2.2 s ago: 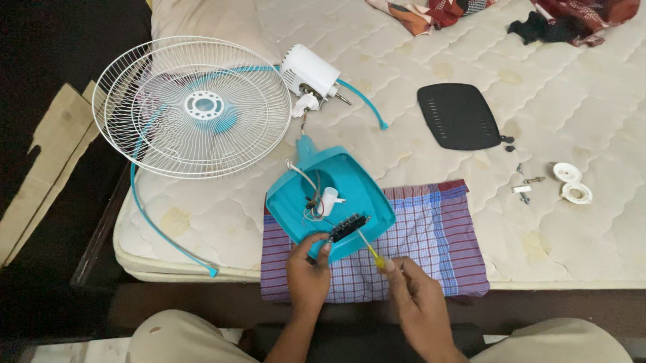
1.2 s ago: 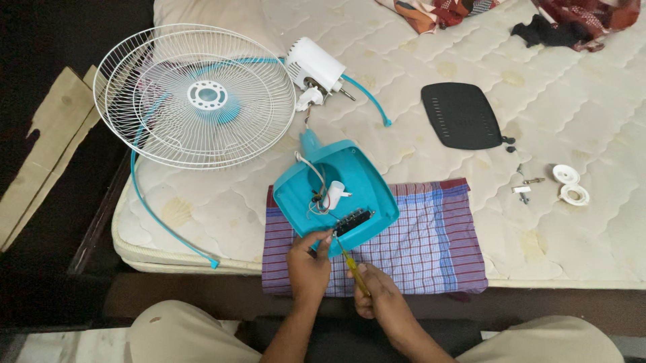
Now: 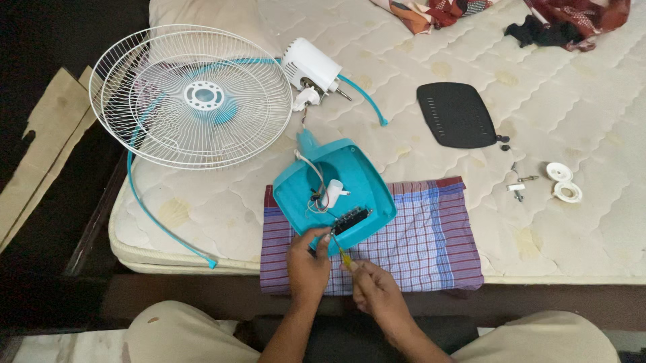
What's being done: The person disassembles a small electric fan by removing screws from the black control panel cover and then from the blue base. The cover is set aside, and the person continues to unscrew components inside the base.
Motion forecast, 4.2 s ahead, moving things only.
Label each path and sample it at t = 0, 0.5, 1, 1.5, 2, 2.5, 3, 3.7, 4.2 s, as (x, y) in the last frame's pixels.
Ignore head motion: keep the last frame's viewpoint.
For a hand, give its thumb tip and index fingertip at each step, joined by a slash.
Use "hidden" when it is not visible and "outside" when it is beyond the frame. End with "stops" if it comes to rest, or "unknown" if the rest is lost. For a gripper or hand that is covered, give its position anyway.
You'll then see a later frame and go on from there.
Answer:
left hand: (327, 236)/(327, 230) (334, 239)/(327, 242) (338, 235)/(335, 244) (335, 234)/(339, 243) stops
right hand: (357, 267)/(343, 273) (349, 276)/(353, 260) (348, 275)/(354, 253) (356, 270)/(342, 277) (352, 274)/(351, 265) (348, 272)/(349, 263) (345, 281)/(337, 278) (343, 285)/(339, 280) (348, 276)/(339, 276)

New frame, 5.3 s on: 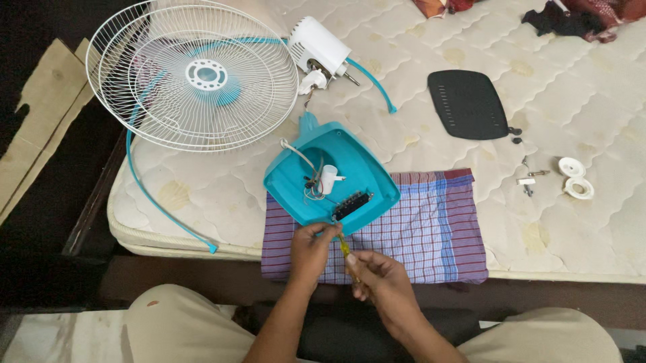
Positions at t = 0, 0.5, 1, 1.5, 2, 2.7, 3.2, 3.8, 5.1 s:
right hand: (350, 260)/(345, 263) (355, 262)/(342, 262) (344, 270)/(343, 263) (349, 270)/(345, 265) (353, 263)/(350, 267) (342, 271)/(343, 268) (347, 270)/(348, 263) (346, 272)/(339, 265) (349, 265)/(352, 257)

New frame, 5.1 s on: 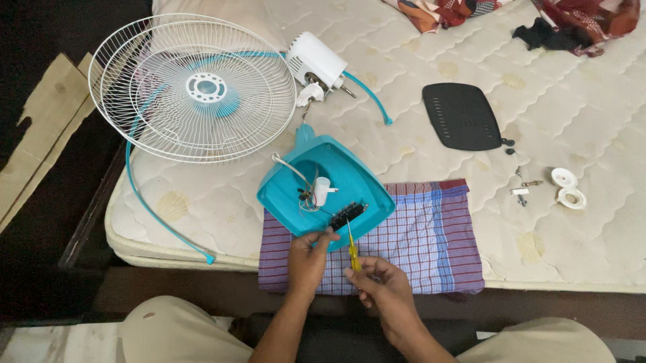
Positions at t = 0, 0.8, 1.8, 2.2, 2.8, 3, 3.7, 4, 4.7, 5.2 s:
yellow-handled screwdriver: (353, 253) (354, 253) (353, 253) (353, 253) (394, 228) (411, 227) (475, 212) (481, 205) (492, 216) (490, 215)
left hand: (329, 235)/(336, 235) (331, 230)/(339, 236) (329, 232)/(338, 238) (325, 237)/(334, 245) (328, 239)/(334, 247) (332, 244)/(330, 243) (378, 263)/(375, 262) (424, 251)/(418, 254) (505, 180)/(501, 177) (504, 180)/(512, 179)
right hand: (348, 272)/(351, 265) (348, 272)/(351, 266) (347, 272)/(351, 265) (348, 271)/(351, 265) (393, 246)/(391, 240) (419, 243)/(416, 237) (479, 220)/(482, 223) (487, 216)/(486, 219) (494, 212)/(481, 214) (490, 216)/(479, 215)

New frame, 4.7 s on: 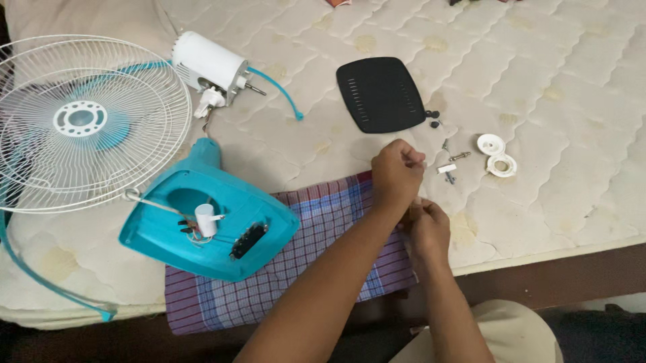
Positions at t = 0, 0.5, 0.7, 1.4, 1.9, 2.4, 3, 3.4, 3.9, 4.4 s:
yellow-handled screwdriver: (416, 202) (414, 201) (413, 200) (411, 199) (338, 228) (288, 260) (276, 265) (281, 265) stops
left hand: (421, 162)/(416, 159) (427, 159)/(434, 156) (422, 168)/(429, 156) (208, 290)/(198, 280) (247, 280)/(231, 247) (225, 280)/(222, 248) (234, 281)/(238, 242) (236, 282)/(239, 241) (238, 281)/(241, 241) (241, 279)/(240, 244)
right hand: (417, 197)/(405, 200) (416, 201)/(405, 201) (416, 203)/(406, 200) (414, 210)/(407, 208) (334, 242)/(332, 229) (291, 275)/(288, 263) (285, 269)/(271, 279) (292, 268)/(279, 281) stops

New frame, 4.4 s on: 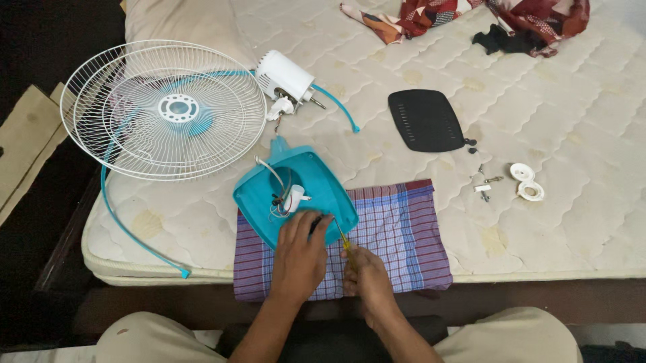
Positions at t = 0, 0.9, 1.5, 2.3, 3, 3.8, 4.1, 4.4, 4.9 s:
teal plastic fan base: (295, 200) (310, 208) (309, 210) stops
left hand: (321, 245)/(328, 215) (353, 159)/(321, 166) (335, 159)/(314, 166) (332, 161)/(315, 164) stops
right hand: (355, 248)/(342, 255) (361, 251)/(343, 257) (358, 250)/(344, 258) (356, 247)/(341, 251) (354, 245)/(353, 243) (354, 244)/(354, 245) (353, 242)/(354, 235) stops

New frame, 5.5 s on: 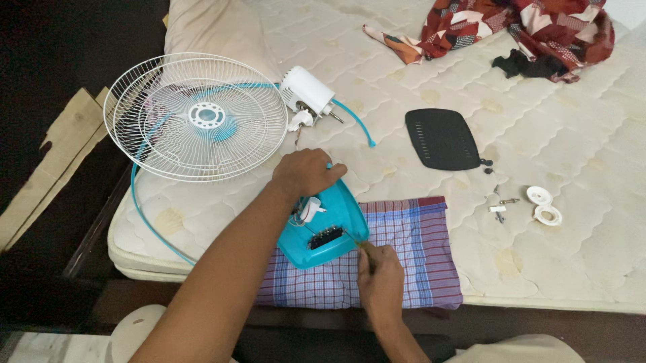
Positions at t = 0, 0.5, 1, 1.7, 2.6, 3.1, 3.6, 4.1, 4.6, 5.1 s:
yellow-handled screwdriver: (361, 245) (360, 247) (358, 247) (357, 247) stops
right hand: (362, 254)/(364, 242) (358, 249)/(364, 243) (356, 254)/(359, 245) (353, 250)/(357, 243) (354, 258)/(355, 243) (360, 248)/(357, 253) (359, 250)/(345, 258) (361, 251)/(348, 257) (359, 248)/(349, 261) (353, 251)/(351, 252)

